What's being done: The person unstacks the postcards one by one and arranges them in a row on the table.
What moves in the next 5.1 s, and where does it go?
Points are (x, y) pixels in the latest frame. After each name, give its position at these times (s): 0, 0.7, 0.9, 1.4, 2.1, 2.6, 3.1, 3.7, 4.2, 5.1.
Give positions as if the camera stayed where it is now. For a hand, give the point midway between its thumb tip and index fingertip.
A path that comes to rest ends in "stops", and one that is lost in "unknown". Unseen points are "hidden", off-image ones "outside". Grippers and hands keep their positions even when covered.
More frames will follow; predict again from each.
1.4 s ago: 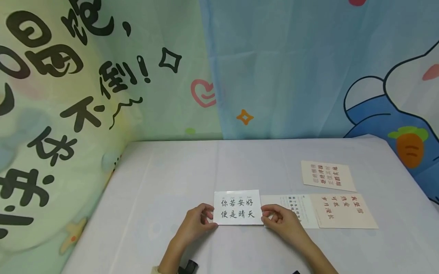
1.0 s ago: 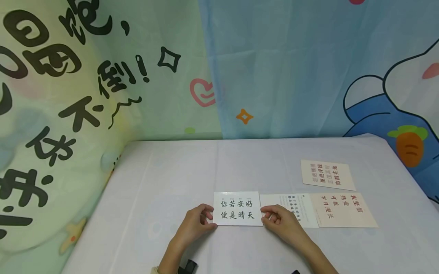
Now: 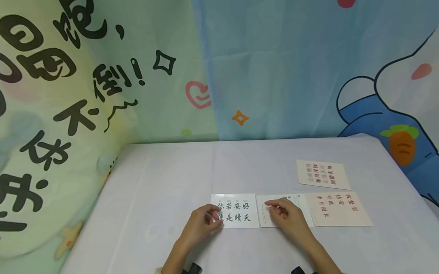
left hand: (230, 214) (241, 204) (245, 202) (259, 200) (272, 195) (279, 195) (288, 195) (299, 192) (308, 187) (313, 184)
right hand: (275, 204) (291, 201) (294, 201) (312, 196) (332, 191) (341, 190) (348, 189) (350, 186) (354, 184) (354, 188)

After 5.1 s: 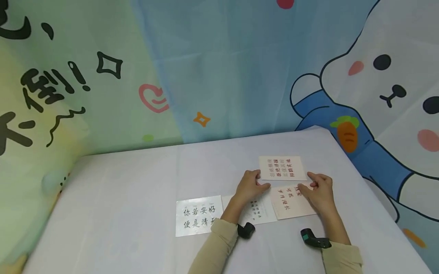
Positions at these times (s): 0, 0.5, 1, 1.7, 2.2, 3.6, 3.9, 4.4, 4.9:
pale pink postcard with red and gray text: (283, 168) (282, 168) (282, 167) (282, 167) (280, 167) (262, 169) (255, 171) (247, 172) (238, 174)
left hand: (275, 179) (273, 176) (271, 170) (268, 167) (266, 168) (248, 172) (241, 174) (233, 177) (226, 179)
right hand: (310, 178) (309, 177) (313, 172) (312, 172) (309, 171) (288, 173) (281, 174) (274, 175) (265, 177)

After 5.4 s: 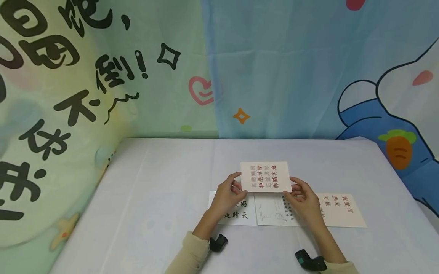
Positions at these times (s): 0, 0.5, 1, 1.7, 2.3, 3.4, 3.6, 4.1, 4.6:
pale pink postcard with red and gray text: (265, 177) (256, 179) (245, 183) (230, 187) (219, 190) (200, 195) (197, 197) (189, 197) (186, 202)
left hand: (252, 181) (243, 184) (233, 187) (217, 192) (207, 193) (188, 198) (184, 199) (178, 201) (179, 203)
right hand: (293, 183) (284, 186) (274, 189) (260, 192) (250, 195) (230, 201) (227, 202) (220, 202) (217, 207)

